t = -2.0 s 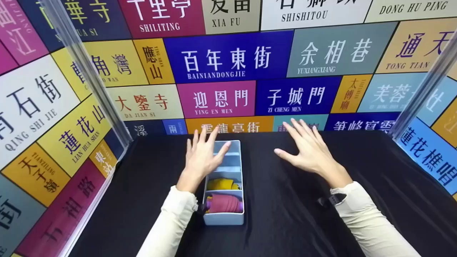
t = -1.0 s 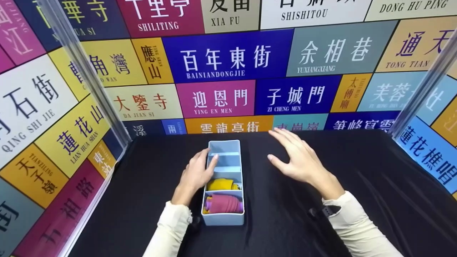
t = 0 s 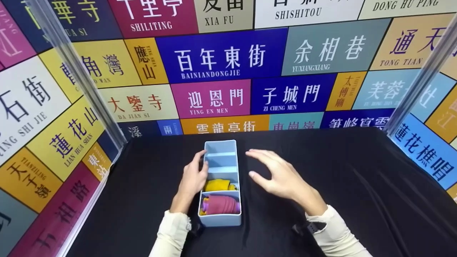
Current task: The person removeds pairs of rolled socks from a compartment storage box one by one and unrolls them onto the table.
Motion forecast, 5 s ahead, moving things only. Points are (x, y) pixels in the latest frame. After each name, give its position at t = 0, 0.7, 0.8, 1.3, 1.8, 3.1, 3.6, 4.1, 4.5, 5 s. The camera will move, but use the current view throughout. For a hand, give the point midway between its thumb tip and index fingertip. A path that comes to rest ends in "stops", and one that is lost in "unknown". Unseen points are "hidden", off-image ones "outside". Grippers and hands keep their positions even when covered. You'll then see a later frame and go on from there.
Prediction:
pink sock with purple striped cuff: (221, 205) (221, 205) (221, 205) (217, 205) (216, 205) (219, 204) (222, 199) (231, 192) (243, 188) (262, 187)
right hand: (253, 161) (230, 193) (230, 194) (228, 200) (228, 204) (230, 202) (230, 197) (239, 189) (250, 185) (269, 184)

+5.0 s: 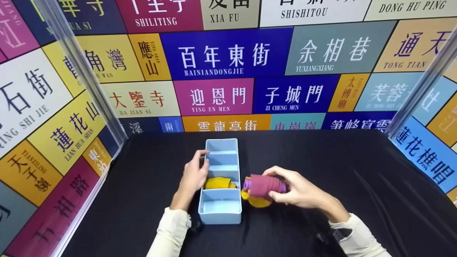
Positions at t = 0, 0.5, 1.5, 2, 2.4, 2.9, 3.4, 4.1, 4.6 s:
left hand: (214, 153) (213, 152) (274, 198) (277, 206) stops
right hand: (270, 184) (275, 189) (276, 182) (277, 182) (277, 178) (279, 173) (275, 171) (274, 164) (274, 160)

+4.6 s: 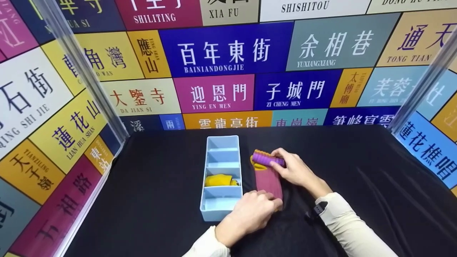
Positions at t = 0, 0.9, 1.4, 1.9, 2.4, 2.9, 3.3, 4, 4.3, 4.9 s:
pink sock with purple striped cuff: (268, 175) (266, 171) (265, 171) (262, 169) (256, 169) (254, 168) (259, 165) stops
pink sock with purple striped cuff: hidden (270, 174) (269, 174) (268, 173) (266, 172) (273, 173) (283, 172) (283, 175) (288, 175) (289, 176)
right hand: (276, 157) (278, 152) (281, 154) (282, 149) (282, 158) (294, 156) (302, 153) (294, 166) (301, 168) (299, 166)

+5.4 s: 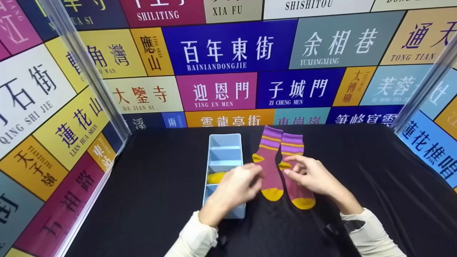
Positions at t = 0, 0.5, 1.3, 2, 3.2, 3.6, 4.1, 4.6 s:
left hand: (266, 175) (238, 156) (217, 151) stops
right hand: (288, 164) (273, 164) (256, 170) (246, 173) (231, 172) (229, 176) stops

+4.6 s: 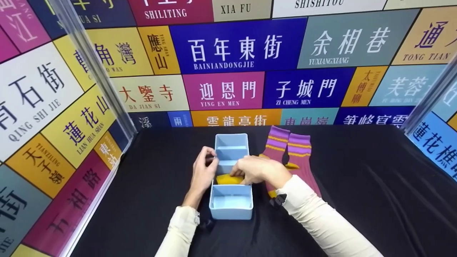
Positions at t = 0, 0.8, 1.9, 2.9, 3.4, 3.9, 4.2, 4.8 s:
pair of yellow socks: (229, 179) (230, 179) (244, 168) (287, 168) (305, 171) (323, 176) (326, 179) (329, 180)
right hand: (239, 178) (241, 179) (253, 163) (295, 167) (313, 167) (330, 169) (335, 170) (337, 171)

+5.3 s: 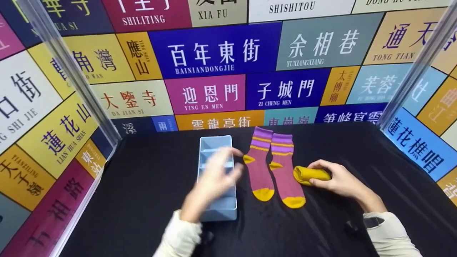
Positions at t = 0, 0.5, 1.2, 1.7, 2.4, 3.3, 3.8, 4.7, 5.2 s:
left hand: (244, 157) (303, 187) (314, 199) (314, 201) stops
right hand: (313, 172) (316, 176) (317, 168) (316, 169) (318, 165) (316, 160) (315, 154) (312, 146) (313, 146)

